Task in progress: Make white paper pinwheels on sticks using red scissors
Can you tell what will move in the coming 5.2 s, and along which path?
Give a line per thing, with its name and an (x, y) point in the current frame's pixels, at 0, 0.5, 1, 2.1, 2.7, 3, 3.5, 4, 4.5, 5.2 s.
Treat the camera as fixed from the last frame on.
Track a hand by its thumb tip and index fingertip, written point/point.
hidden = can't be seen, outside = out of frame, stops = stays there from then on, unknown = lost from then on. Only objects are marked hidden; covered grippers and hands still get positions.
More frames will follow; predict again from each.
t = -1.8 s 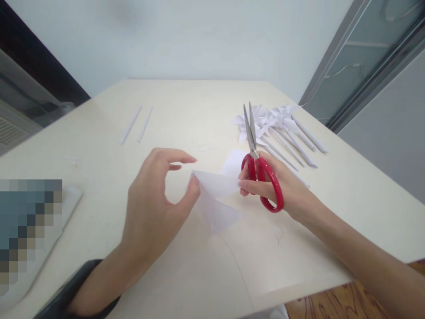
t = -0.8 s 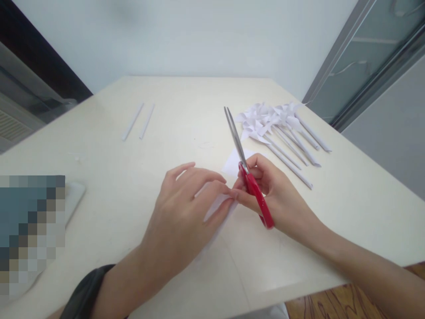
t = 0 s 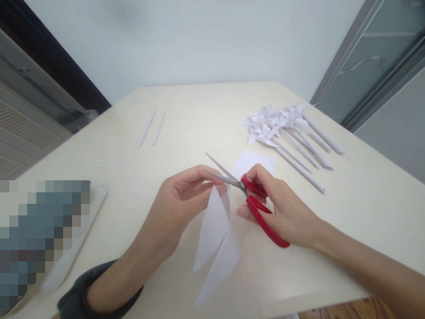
red-handled scissors: (248, 195) (249, 193) (255, 178) (270, 194) stops
white paper pinwheel head: (218, 232) (212, 238) (220, 216) (231, 200) (231, 197) (230, 197) (229, 198) (226, 193) (230, 195) (223, 185)
left hand: (222, 189)/(223, 188) (225, 186)/(223, 189) (222, 181)/(218, 186) (217, 178)/(213, 172) (228, 195)/(229, 181) (231, 188)/(228, 184) (235, 191)/(228, 186) (228, 187)/(222, 178) (229, 190)/(224, 181) (217, 179)/(217, 169)
right hand: (241, 212)/(255, 196) (239, 206)/(257, 198) (257, 185)/(261, 181) (255, 184)/(256, 191) (258, 177)/(255, 182) (257, 180)/(255, 185) (245, 192)/(240, 194) (246, 194)/(232, 189) (246, 189)/(246, 180) (259, 189)/(249, 182)

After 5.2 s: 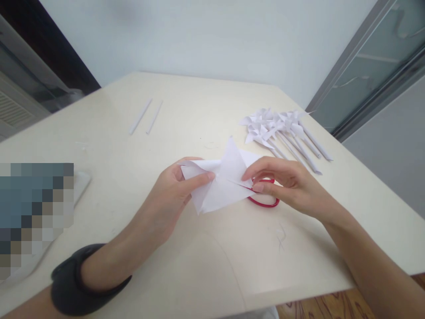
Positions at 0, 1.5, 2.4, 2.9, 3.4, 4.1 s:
white paper pinwheel head: (220, 179) (226, 193) (231, 193) (232, 196) (229, 197) (228, 194)
left hand: (215, 173)/(214, 164) (228, 188)/(221, 176) (232, 188)/(225, 173) (234, 190)/(228, 175) (232, 190)/(228, 175) (228, 186)/(219, 172)
right hand: (256, 185)/(246, 178) (238, 193)/(237, 184) (240, 186)/(239, 180) (238, 184)/(240, 183) (239, 187)/(240, 185) (242, 195)/(245, 197)

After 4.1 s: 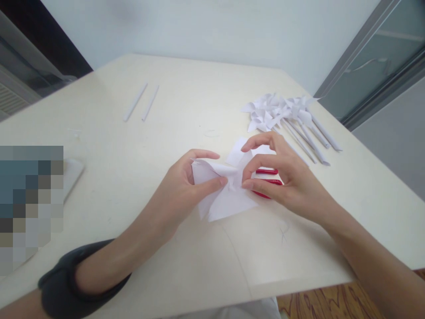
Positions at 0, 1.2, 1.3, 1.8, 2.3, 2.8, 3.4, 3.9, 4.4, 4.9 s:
white paper pinwheel head: (227, 183) (228, 186) (228, 186) (225, 185) (217, 172) (213, 166) (217, 168) (224, 176) (227, 177) (229, 192)
left hand: (227, 176)/(219, 160) (233, 181)/(224, 160) (231, 182)/(223, 161) (225, 181)/(218, 163) (216, 168)/(210, 155) (213, 161)/(204, 150) (218, 165)/(208, 152) (225, 174)/(216, 159) (229, 176)/(219, 158) (232, 193)/(231, 169)
right hand: (243, 185)/(246, 188) (243, 178)/(244, 182) (243, 177)/(243, 182) (257, 161)/(255, 152) (217, 211)/(219, 199) (218, 205)/(218, 196) (232, 189)/(227, 189) (235, 175)/(232, 177) (237, 178)/(244, 174) (229, 179)/(226, 175)

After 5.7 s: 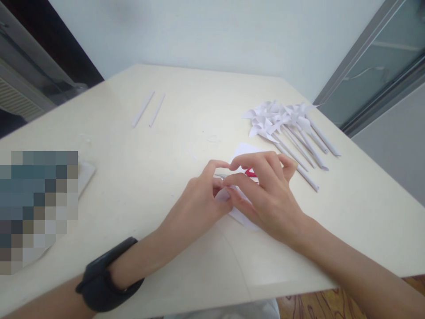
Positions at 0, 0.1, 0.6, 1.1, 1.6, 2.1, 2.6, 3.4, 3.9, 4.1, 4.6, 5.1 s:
white paper pinwheel head: (232, 198) (232, 197) (229, 186) (228, 183) (229, 183) (224, 175) (231, 176) (211, 155) (151, 110) (132, 100) (196, 146) (222, 172)
left hand: (235, 196)/(233, 172) (235, 196)/(231, 169) (236, 187)/(227, 166) (229, 186)/(229, 165) (232, 182)/(230, 163) (227, 171)/(221, 154) (228, 174)/(218, 154) (203, 153)/(196, 139) (150, 120)/(131, 102) (131, 108)/(106, 92) (190, 145)/(194, 134) (222, 170)/(230, 165)
right hand: (238, 181)/(230, 185) (243, 179)/(229, 182) (248, 184)/(236, 188) (246, 187)/(236, 190) (248, 186)/(236, 188) (255, 178)/(227, 177) (239, 178)/(248, 150) (221, 141)/(219, 139) unknown

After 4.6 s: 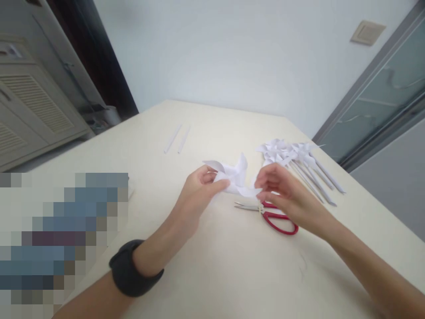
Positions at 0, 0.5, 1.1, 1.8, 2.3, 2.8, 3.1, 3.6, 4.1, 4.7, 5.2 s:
white paper pinwheel head: (232, 179) (268, 204) (259, 205) (256, 205) (263, 199) (267, 196) (269, 197) (279, 191) (319, 161) (322, 174) (368, 180)
rolled white paper stick: (184, 139) (184, 139) (184, 139) (184, 139) (184, 139) (184, 139) (184, 139) (184, 139) (202, 141) (231, 145) (268, 174)
left hand: (230, 179)/(230, 169) (252, 201)/(258, 196) (252, 202)/(250, 208) (245, 201)/(249, 205) (249, 198)/(250, 196) (251, 197)/(248, 195) (251, 198)/(247, 192) (258, 196)/(249, 176) unknown
right hand: (262, 195)/(262, 185) (267, 199)/(275, 199) (259, 208)/(256, 212) (265, 205)/(251, 209) (255, 204)/(265, 179) (254, 204)/(249, 199) (254, 202)/(250, 200) (261, 192)/(256, 192) (292, 168)/(285, 164) (291, 173)/(285, 171) (315, 183)/(305, 185)

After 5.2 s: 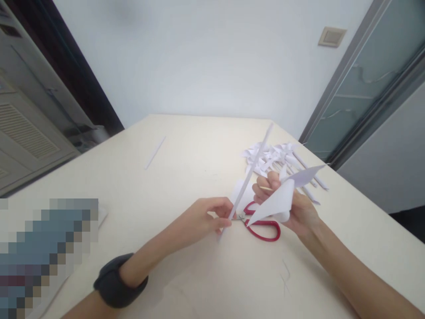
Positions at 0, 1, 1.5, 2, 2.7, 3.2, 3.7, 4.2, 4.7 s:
white paper pinwheel head: (282, 195) (317, 170) (313, 171) (304, 163) (290, 155) (290, 155) stops
rolled white paper stick: (247, 181) (249, 210) (252, 212) (253, 219) (271, 217) (306, 211) (318, 193) stops
rolled white paper stick: (155, 152) (155, 152) (155, 152) (155, 152) (155, 152) (155, 152) (155, 152) (156, 146) (180, 160)
left hand: (232, 219)/(237, 222) (232, 239)/(240, 245) (230, 240)/(238, 243) unknown
right hand: (277, 190)/(274, 191) (323, 166)/(316, 166) (318, 165)/(310, 164) (313, 161)/(305, 155) (291, 157)/(285, 155) (302, 158)/(297, 157) (345, 150)/(346, 145) (253, 203)/(243, 204) (264, 186)/(261, 187)

